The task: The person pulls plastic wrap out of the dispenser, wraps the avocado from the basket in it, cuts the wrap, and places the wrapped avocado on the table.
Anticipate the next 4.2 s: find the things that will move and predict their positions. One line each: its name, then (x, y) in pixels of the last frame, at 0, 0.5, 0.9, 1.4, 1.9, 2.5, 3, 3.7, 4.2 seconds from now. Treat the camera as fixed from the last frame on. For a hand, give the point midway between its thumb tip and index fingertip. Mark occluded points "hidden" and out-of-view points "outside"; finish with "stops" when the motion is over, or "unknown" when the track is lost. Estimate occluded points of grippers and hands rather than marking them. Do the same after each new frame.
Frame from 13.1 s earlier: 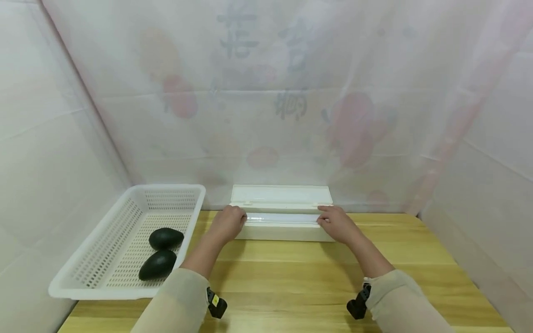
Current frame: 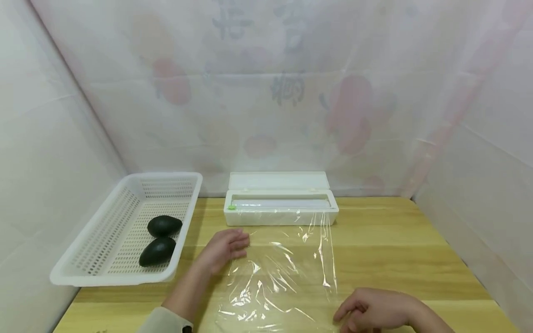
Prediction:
left hand: (250, 233) (248, 233) (254, 241) (253, 266) (250, 249) (246, 247) (181, 234) (174, 247) unknown
right hand: (354, 326) (365, 309) (357, 324) (354, 299) (337, 242) (350, 318) (349, 326) stops

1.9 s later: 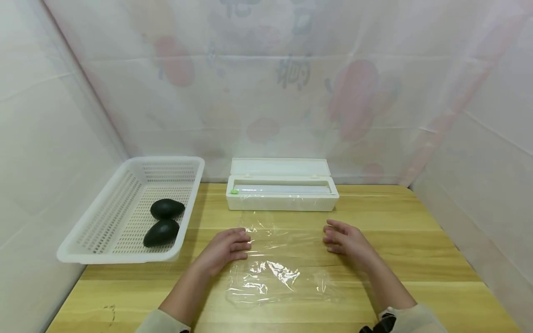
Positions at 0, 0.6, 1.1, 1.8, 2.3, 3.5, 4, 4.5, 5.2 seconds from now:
dark green avocado: (162, 232) (162, 232) (162, 232) (166, 230) hidden (248, 226) (288, 257) (291, 262) (292, 263)
left hand: (251, 234) (248, 231) (185, 218) (177, 231) unknown
right hand: (337, 228) (347, 299) (346, 307) stops

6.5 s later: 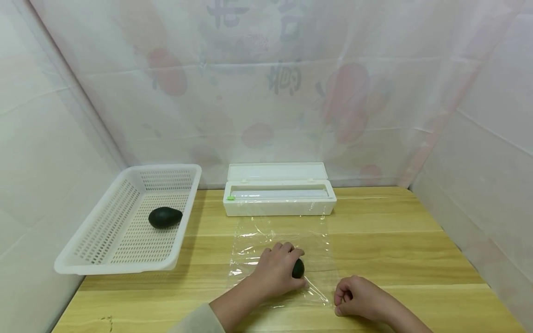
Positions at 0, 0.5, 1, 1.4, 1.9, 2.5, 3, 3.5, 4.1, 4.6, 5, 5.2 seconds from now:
clear plastic wrap sheet: (281, 263) (281, 263) (281, 263) (281, 263) (281, 263) (281, 263) (281, 263) (281, 263) (281, 261) (281, 253) (282, 248) (281, 247)
left hand: (314, 271) (312, 277) (310, 271) (305, 275) (291, 287) (309, 274) (299, 264) (304, 267) (303, 262) (307, 275) (303, 267) (302, 265)
right hand: (346, 312) (346, 312) (346, 312) (346, 313) (344, 310) (345, 308) (344, 308) (344, 308) (346, 303) (341, 269) (340, 248) (317, 258)

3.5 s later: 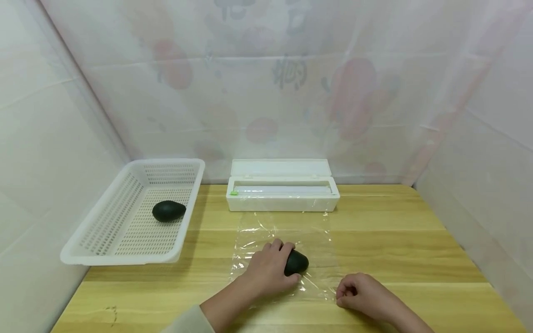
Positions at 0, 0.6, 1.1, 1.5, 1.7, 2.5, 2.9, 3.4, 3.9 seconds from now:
clear plastic wrap sheet: (283, 257) (283, 257) (283, 248) (284, 244) (283, 243) (283, 240) stops
left hand: (305, 263) (305, 259) (309, 271) (305, 263) (304, 261) (289, 249) (299, 263) (302, 254) (300, 248)
right hand: (345, 304) (347, 299) (343, 266) (342, 245) (319, 254) (302, 256) (300, 251) (302, 248) (305, 239)

